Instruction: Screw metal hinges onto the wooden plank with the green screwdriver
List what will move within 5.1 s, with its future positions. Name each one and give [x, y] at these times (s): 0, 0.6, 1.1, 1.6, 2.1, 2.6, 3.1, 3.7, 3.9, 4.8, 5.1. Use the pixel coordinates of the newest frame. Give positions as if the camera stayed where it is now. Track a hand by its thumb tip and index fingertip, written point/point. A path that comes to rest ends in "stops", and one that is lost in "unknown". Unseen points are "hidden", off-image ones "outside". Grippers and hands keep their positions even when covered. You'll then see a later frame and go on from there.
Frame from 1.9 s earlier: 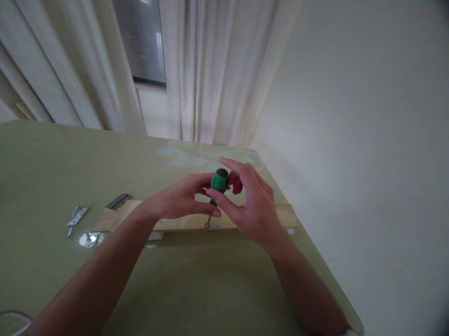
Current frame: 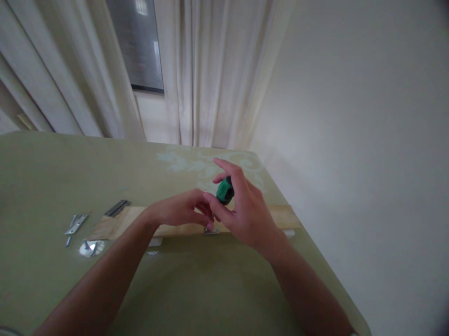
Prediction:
green-handled screwdriver: [223, 195] [219, 193] [221, 194] [218, 192] [234, 185] [279, 186] [235, 193] [227, 197] [230, 201] [227, 205] [231, 199]
silver screw: [208, 228] hidden hidden hidden [208, 215] [114, 193] [109, 204] [101, 222] stops
right hand: [210, 196]/[214, 161] [206, 198]/[212, 162] [205, 198]/[216, 158] [206, 199]/[213, 163] [219, 192]/[233, 153] [259, 187]/[286, 144] [222, 197]/[229, 171] [216, 200]/[224, 190] [219, 196]/[229, 196] [226, 198]/[220, 191] [219, 198]/[221, 182]

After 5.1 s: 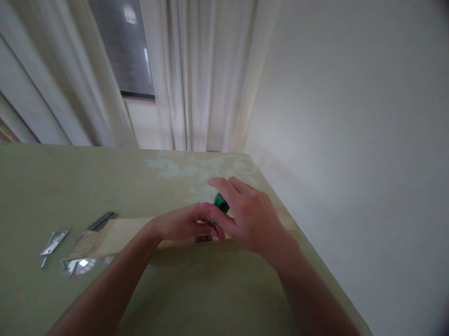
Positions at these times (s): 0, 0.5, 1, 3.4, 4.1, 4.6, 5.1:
left hand: [217, 232]/[219, 239] [215, 236]/[219, 237] [206, 236]/[213, 231] unknown
right hand: [207, 205]/[209, 188] [204, 206]/[212, 194] [209, 212]/[202, 191] [215, 206]/[210, 193] [214, 209]/[211, 193] [216, 205]/[209, 187] [220, 206]/[207, 183]

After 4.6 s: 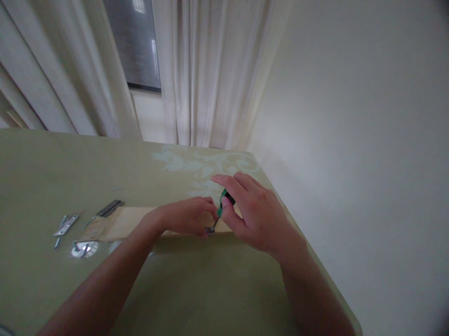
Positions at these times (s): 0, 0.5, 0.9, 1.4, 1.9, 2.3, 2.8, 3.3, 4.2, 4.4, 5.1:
right hand: [222, 198]/[215, 181] [225, 199]/[214, 177] [218, 198]/[215, 178] [215, 198]/[217, 175] [212, 200]/[214, 177] stops

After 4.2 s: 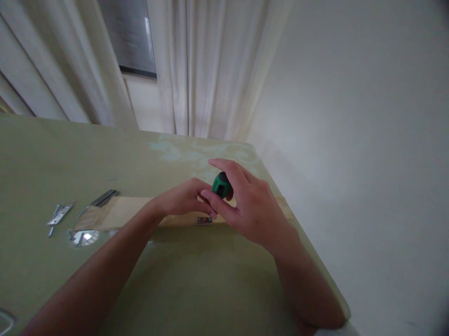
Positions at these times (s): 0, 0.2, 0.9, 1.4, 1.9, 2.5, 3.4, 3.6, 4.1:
green-handled screwdriver: [221, 189] [222, 189] [222, 189] [222, 189] [223, 188] [233, 182] [222, 185] stops
right hand: [207, 192]/[209, 165] [209, 190]/[209, 165] [208, 191]/[210, 162] [207, 193]/[209, 161] [208, 192]/[211, 161] [220, 183]/[222, 154] [210, 187]/[211, 162] [209, 188]/[211, 164] [207, 189]/[210, 162]

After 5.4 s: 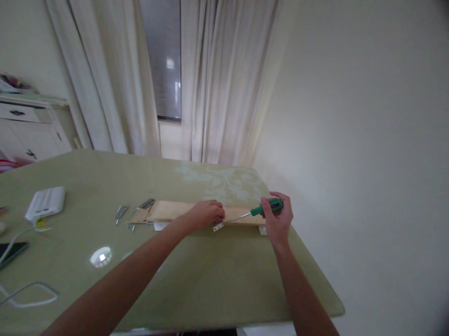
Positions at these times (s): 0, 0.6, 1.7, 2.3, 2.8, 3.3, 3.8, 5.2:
green-handled screwdriver: [259, 210] [245, 261] [227, 255] [226, 256] [227, 257] [226, 257] [226, 256] [226, 271]
left hand: [219, 219]/[221, 221] [220, 219]/[219, 220] [221, 221]/[217, 222] [222, 220]/[218, 221] [220, 219]/[217, 220] [223, 211]/[216, 214] [222, 213]/[215, 218] [210, 219]/[204, 237]
right hand: [263, 198]/[270, 194] [233, 226]/[230, 234] [219, 225]/[215, 231] [220, 226]/[219, 234] [220, 224]/[220, 234] [221, 223]/[220, 232] [222, 222]/[222, 232] [217, 231]/[220, 242]

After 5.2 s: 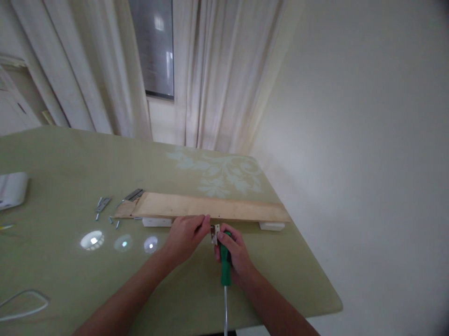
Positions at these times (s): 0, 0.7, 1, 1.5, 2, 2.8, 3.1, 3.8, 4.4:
green-handled screwdriver: [226, 277] [228, 271] [230, 267] [232, 268] [230, 284] [203, 237] [205, 241] [217, 253] [219, 246]
small metal hinge: [215, 234] [222, 228] [221, 227] [220, 227] [212, 246] [106, 188] [111, 196] stops
silver screw: [212, 226] [191, 209] [108, 201] [95, 201] [91, 205] hidden hidden hidden hidden
left hand: [208, 217]/[201, 236] [182, 204]/[180, 217] [103, 192]/[101, 201] [100, 200]/[96, 198] [219, 235]/[220, 233] [109, 184]/[103, 180] [110, 189]/[105, 186] [109, 192]/[105, 192] [110, 191]/[106, 192]
right hand: [217, 232]/[218, 242] [222, 228]/[223, 236] [224, 224]/[223, 234] [223, 226]/[224, 234] [213, 242]/[214, 242] [209, 250]/[217, 239] [216, 240]/[215, 230] [220, 228]/[213, 227] [214, 233]/[203, 237]

